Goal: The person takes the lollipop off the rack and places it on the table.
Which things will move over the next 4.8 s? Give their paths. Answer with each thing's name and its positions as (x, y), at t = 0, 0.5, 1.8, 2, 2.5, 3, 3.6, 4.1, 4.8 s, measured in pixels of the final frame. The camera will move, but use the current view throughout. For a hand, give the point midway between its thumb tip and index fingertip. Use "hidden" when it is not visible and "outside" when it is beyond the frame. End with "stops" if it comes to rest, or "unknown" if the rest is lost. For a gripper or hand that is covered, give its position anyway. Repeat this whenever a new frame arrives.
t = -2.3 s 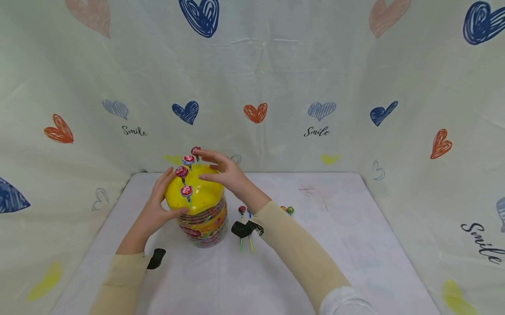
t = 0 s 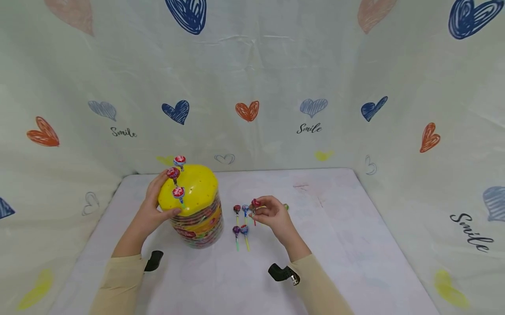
red lollipop with green stick: (256, 205) (259, 217) (255, 228) stops
right hand: (251, 211) (256, 219) (251, 233) (251, 233) (252, 232) (244, 210) (211, 186) (190, 173) (178, 172)

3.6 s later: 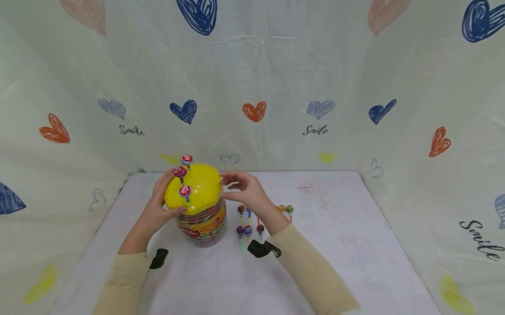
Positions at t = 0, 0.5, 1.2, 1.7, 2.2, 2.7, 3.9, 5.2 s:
blue lollipop with yellow stick: (187, 160) (187, 160) (186, 162) (188, 158) (218, 161) (245, 178) (273, 219) (267, 231)
right hand: (217, 186) (197, 173) (185, 171) (186, 167) (216, 167) (241, 183) (269, 222) (262, 235)

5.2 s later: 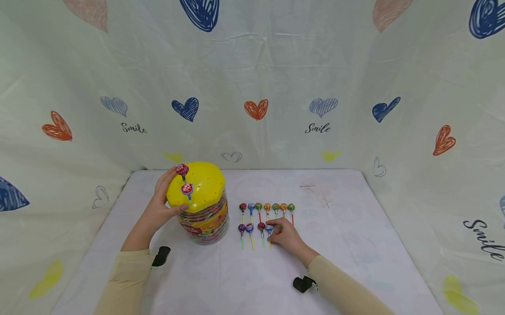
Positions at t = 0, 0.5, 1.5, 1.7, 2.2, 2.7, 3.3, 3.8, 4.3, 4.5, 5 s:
dark red lollipop with yellow stick: (182, 171) (182, 171) (182, 171) (182, 171) (182, 171) (182, 170) (182, 172) (190, 165) (231, 169) (243, 174) (264, 196)
right hand: (264, 234) (264, 233) (245, 202) (233, 195) (204, 186) (186, 186) (182, 185) (190, 177) (230, 181) (241, 185) (262, 202)

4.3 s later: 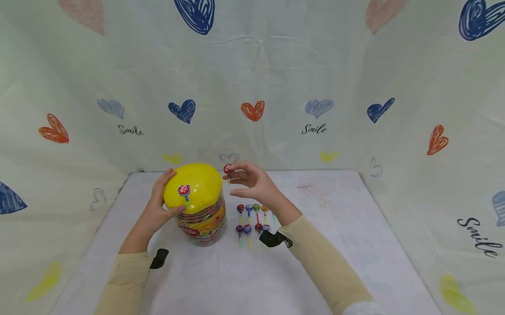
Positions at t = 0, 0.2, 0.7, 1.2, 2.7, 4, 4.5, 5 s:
dark red lollipop with yellow stick: (228, 170) (240, 175) (261, 197) (272, 209) (276, 229) stops
right hand: (226, 182) (237, 186) (259, 203) (269, 214) (270, 235) (251, 204) (220, 198) (196, 199)

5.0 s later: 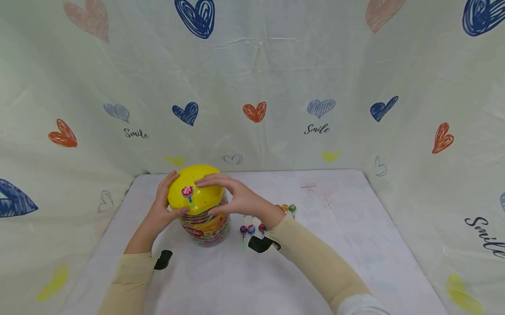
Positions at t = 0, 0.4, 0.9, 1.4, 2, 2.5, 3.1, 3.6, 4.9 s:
blue and pink lollipop with green stick: (188, 192) (188, 193) (187, 192) (201, 184) (246, 185) (272, 194) (287, 213) (291, 221) (290, 229)
right hand: (199, 200) (191, 204) (189, 204) (202, 195) (245, 195) (270, 203) (286, 218) (290, 225) (286, 233)

